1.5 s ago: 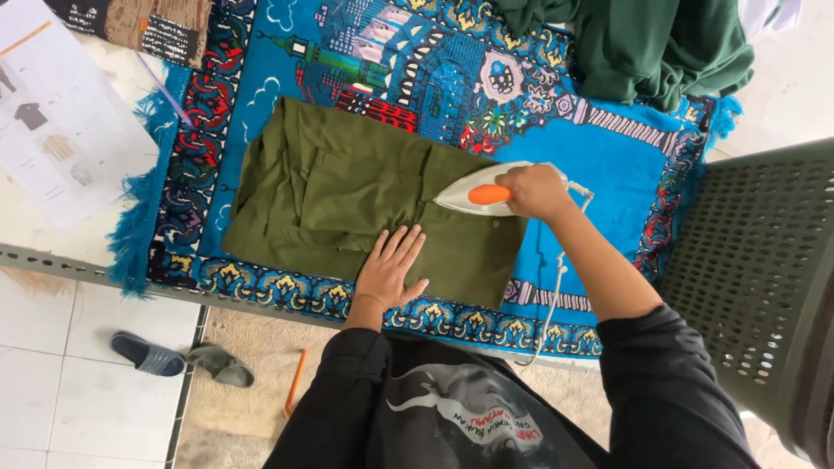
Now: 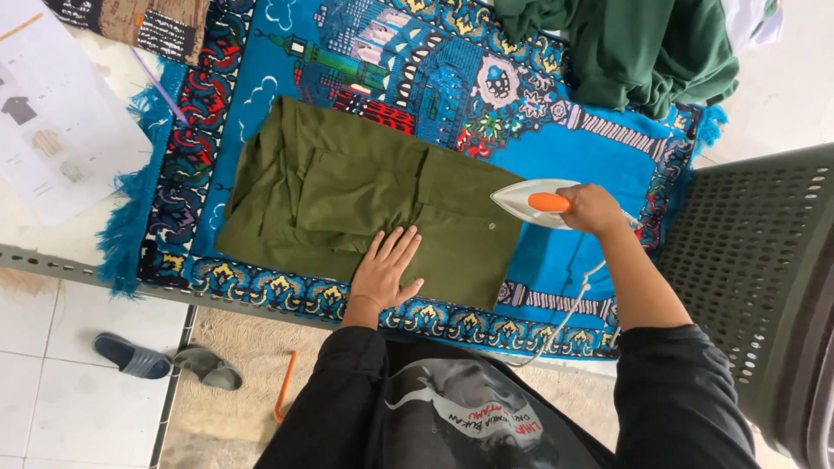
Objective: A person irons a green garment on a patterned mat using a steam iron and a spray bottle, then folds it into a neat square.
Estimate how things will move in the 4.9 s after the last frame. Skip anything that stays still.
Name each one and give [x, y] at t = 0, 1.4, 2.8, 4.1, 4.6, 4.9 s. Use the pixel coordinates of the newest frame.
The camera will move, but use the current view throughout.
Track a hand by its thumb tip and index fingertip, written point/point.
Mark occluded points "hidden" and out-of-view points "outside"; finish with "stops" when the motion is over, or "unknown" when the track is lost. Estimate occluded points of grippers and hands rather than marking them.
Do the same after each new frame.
olive green garment: [371, 202] [374, 204] [386, 207] [399, 210] [503, 272] [468, 255]
white and orange steam iron: [558, 205] [509, 156] [643, 279] stops
left hand: [421, 280]/[421, 235] [422, 280]/[421, 235] [432, 237]/[428, 221] [465, 255]/[459, 212] [554, 326]/[552, 282] [445, 228]/[479, 223]
right hand: [559, 210]/[549, 199] [515, 153]/[524, 140] [519, 257]/[521, 256] [521, 240]/[519, 237] [612, 314]/[614, 309] [470, 265]/[484, 247]

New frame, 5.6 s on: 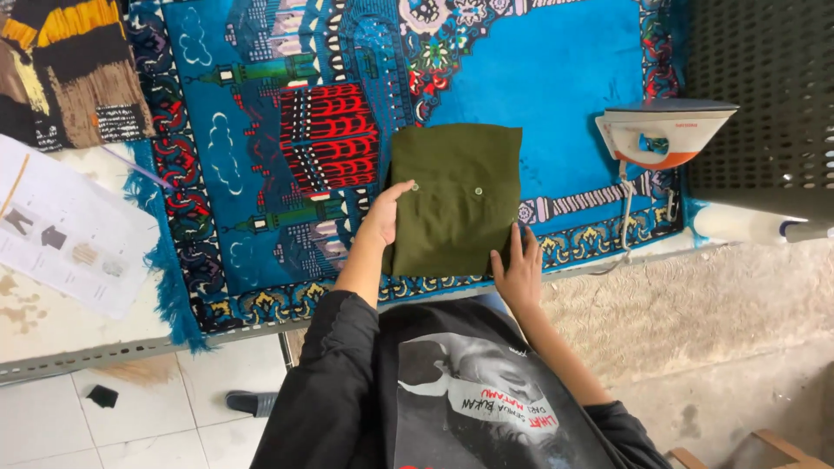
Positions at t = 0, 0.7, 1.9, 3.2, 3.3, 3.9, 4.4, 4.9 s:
left hand: [417, 189]/[422, 184] [437, 180]/[434, 166] [398, 239]/[377, 200] [391, 271]/[378, 259] [394, 271]/[381, 261] [392, 265]/[390, 264] [399, 262]/[388, 256] [392, 266]/[382, 270]
right hand: [494, 252]/[515, 225] [492, 260]/[515, 233] [507, 280]/[500, 269] [505, 253]/[514, 244] [467, 260]/[471, 253] [398, 276]/[397, 270] [404, 288]/[406, 280] [498, 275]/[507, 263]

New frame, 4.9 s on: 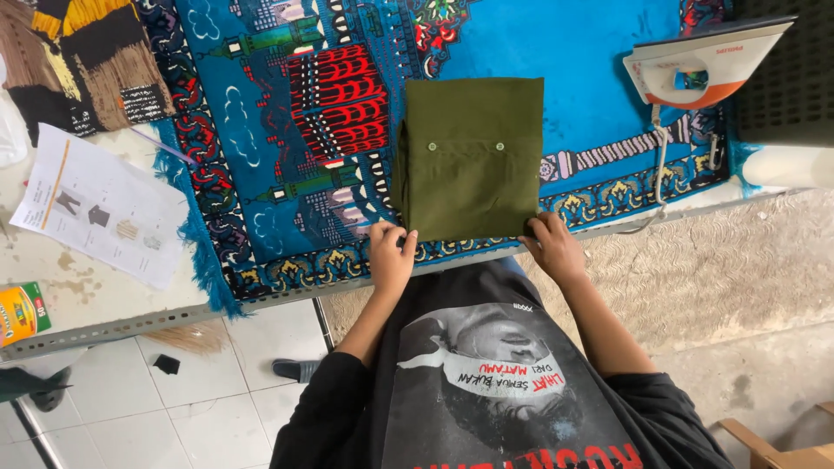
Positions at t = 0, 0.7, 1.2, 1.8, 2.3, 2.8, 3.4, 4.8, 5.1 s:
white spray bottle: [794, 167] [794, 167] [794, 167] [794, 167] [794, 167] [794, 167] [794, 167] [794, 167] [823, 161]
left hand: [413, 232]/[403, 237] [428, 228]/[413, 204] [469, 147]/[464, 107] [466, 124]/[457, 80] [464, 128]/[457, 84] [460, 118]/[447, 78] [451, 179]/[437, 142] [428, 231]/[407, 234] [420, 229]/[407, 227]
right hand: [522, 237]/[531, 224] [534, 207]/[546, 189] [500, 134]/[520, 101] [493, 120]/[519, 82] [518, 114]/[531, 83] [521, 92]/[533, 57] [502, 206]/[523, 166] [828, 137]/outside outside

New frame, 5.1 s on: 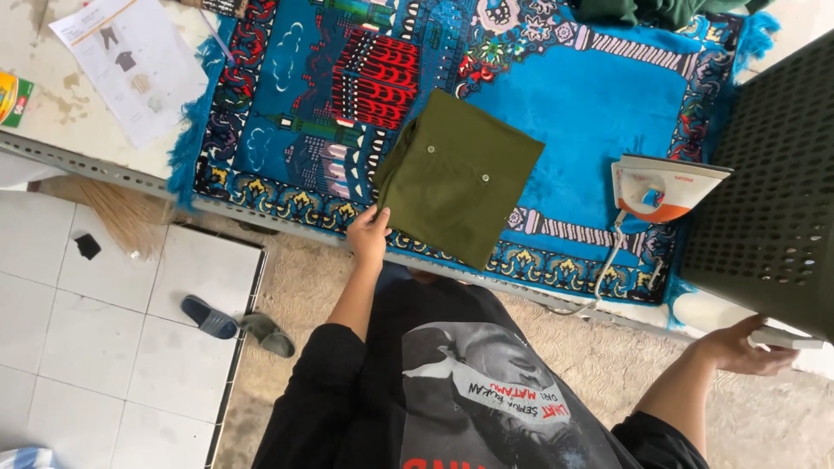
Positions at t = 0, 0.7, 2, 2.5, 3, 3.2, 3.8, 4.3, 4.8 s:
white spray bottle: [732, 323] [513, 316] [451, 312] [430, 276] [438, 358] [446, 358] [477, 305] [544, 342] [657, 326]
left hand: [385, 209]/[376, 206] [382, 217]/[374, 212] [381, 216]/[376, 216] [378, 216]/[375, 215] [382, 218]/[378, 216] [382, 219]/[378, 217] [380, 219]/[378, 218] [462, 224]/[461, 220] [510, 214]/[503, 221]
right hand: [772, 313]/[794, 330] [491, 305]/[496, 291] [461, 295]/[460, 290] [435, 257]/[434, 256] [451, 340]/[445, 340] [458, 345]/[456, 337] [483, 285]/[480, 285] [547, 319]/[557, 314] [672, 316]/[702, 317]

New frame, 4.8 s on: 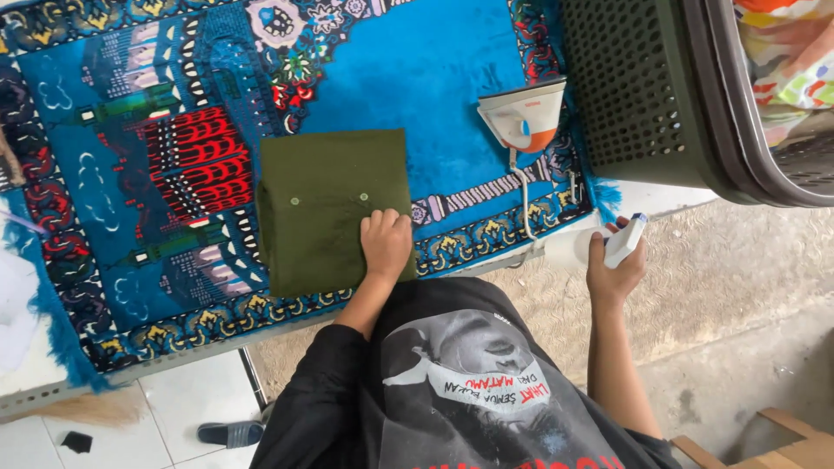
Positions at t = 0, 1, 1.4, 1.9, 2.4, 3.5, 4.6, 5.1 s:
white and orange steam iron: [524, 116] [524, 116] [524, 116] [524, 116] [466, 167] [326, 243] [362, 238] [434, 240]
white spray bottle: [589, 248] [650, 218] stops
left hand: [405, 218]/[402, 229] [270, 333]/[301, 352] [279, 333]/[304, 333] [296, 343]/[273, 328] [287, 298]/[281, 297] [290, 291]/[291, 289] [282, 293]/[284, 293] [282, 293]/[284, 292]
right hand: [595, 234]/[620, 220] [685, 202]/[711, 210] [646, 193]/[701, 197] [505, 169]/[557, 140] [477, 185]/[481, 166] [330, 250]/[328, 221] [369, 247]/[364, 219] [438, 248]/[439, 219]

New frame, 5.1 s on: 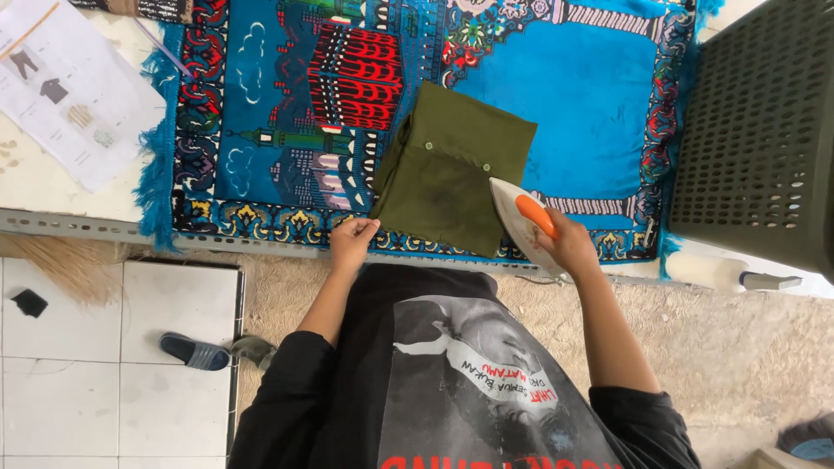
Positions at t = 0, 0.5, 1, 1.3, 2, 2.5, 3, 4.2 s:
white and orange steam iron: [532, 227] [527, 233] [540, 228] [527, 224] [543, 224] [522, 209] [540, 224] [508, 216]
right hand: [534, 235]/[543, 210] [532, 243]/[541, 226] [542, 229]/[554, 218] [533, 227]/[544, 216] [547, 221]/[560, 219] [528, 208]/[540, 209] [549, 223]/[559, 224] [509, 215]/[524, 214]

